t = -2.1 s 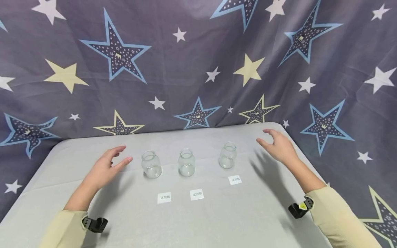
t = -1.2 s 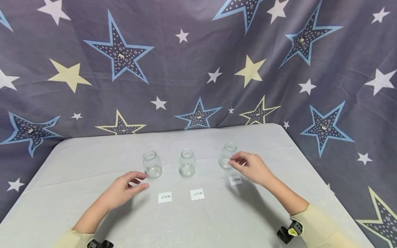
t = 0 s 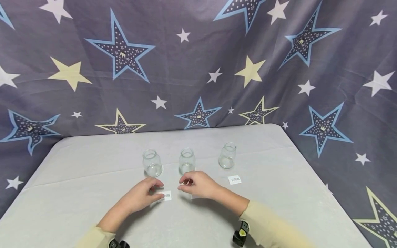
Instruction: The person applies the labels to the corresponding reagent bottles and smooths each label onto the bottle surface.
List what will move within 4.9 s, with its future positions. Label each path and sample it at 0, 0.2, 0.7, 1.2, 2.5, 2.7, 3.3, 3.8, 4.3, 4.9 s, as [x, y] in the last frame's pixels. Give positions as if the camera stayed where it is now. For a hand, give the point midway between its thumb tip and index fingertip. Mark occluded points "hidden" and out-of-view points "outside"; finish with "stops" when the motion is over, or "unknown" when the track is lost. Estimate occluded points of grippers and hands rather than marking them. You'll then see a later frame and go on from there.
white printed label: [166, 196] [166, 196] [165, 196] [165, 196] [168, 187] [168, 186] [169, 190] [169, 191] [171, 189] [173, 186]
right hand: [176, 185] [171, 189] [167, 194] [166, 195] [169, 185] [166, 189] [167, 189] [167, 189] [169, 188] [172, 185]

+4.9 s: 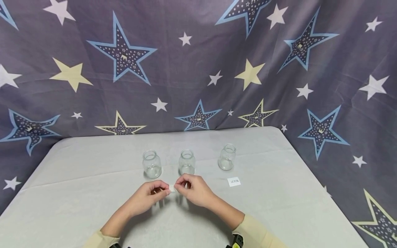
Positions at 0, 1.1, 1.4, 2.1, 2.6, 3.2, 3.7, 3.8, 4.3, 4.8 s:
white printed label: [173, 187] [177, 181] [179, 180] [184, 176] [183, 178] [182, 179] [181, 181] [180, 181] [176, 184] [175, 182]
blank label backing paper: hidden [173, 187] [173, 186] [170, 192] [163, 197] stops
left hand: [166, 191] [165, 192] [164, 191] [160, 197] [153, 202] [151, 201] [159, 190] [161, 188] [169, 184] [167, 184]
right hand: [172, 186] [179, 181] [182, 179] [187, 174] [186, 175] [185, 176] [183, 178] [183, 178] [176, 184] [171, 190]

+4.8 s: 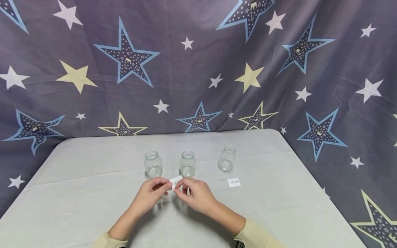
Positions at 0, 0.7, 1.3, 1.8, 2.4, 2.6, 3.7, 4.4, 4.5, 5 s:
white printed label: [176, 181] [173, 182] [164, 182] [157, 179] [154, 175] [153, 174] [153, 171] stops
left hand: [168, 184] [164, 184] [155, 183] [148, 181] [145, 177] [144, 176] [143, 171] [144, 166] stops
right hand: [172, 189] [176, 181] [167, 181] [160, 177] [157, 173] [156, 172] [156, 167] [153, 164] [154, 164] [157, 164]

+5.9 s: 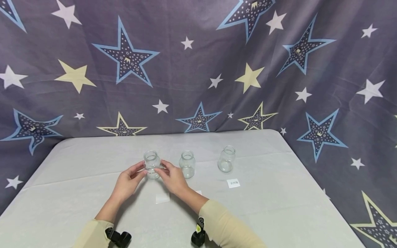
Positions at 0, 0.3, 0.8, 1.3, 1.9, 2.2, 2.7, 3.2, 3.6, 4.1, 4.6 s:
left hand: [142, 165] [140, 164] [140, 170] [150, 176] [167, 178] [174, 180] [183, 185] [187, 193] stops
right hand: [154, 164] [155, 164] [157, 167] [159, 176] [175, 177] [183, 178] [192, 183] [193, 193] stops

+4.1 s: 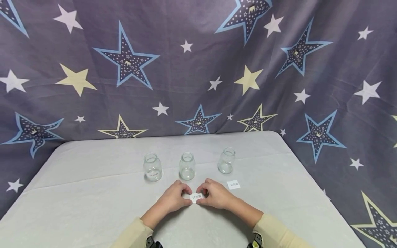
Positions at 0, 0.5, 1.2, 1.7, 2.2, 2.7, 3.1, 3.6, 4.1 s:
white printed label: [196, 197] [196, 196] [195, 188] [194, 185] [193, 186] [194, 185] [194, 185] [196, 183] [196, 181]
left hand: [187, 199] [187, 197] [187, 191] [186, 189] [189, 186] [189, 184] [189, 186] stops
right hand: [194, 197] [194, 197] [194, 190] [192, 186] [190, 186] [190, 185] [190, 185] [195, 182] [198, 180]

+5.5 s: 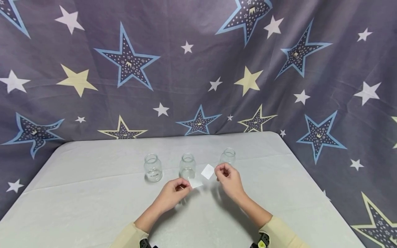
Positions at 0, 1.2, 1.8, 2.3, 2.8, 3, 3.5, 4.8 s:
white printed label: [208, 172] [206, 173] [204, 176] [200, 179] [199, 180] [198, 180] [198, 181] [195, 178]
blank label backing paper: [196, 183] [197, 192] stops
left hand: [187, 188] [187, 197] [188, 189] [191, 180] [193, 179] [193, 178] [192, 180] [186, 181]
right hand: [212, 171] [210, 172] [207, 175] [202, 178] [197, 180] [195, 181] [194, 183] [196, 176]

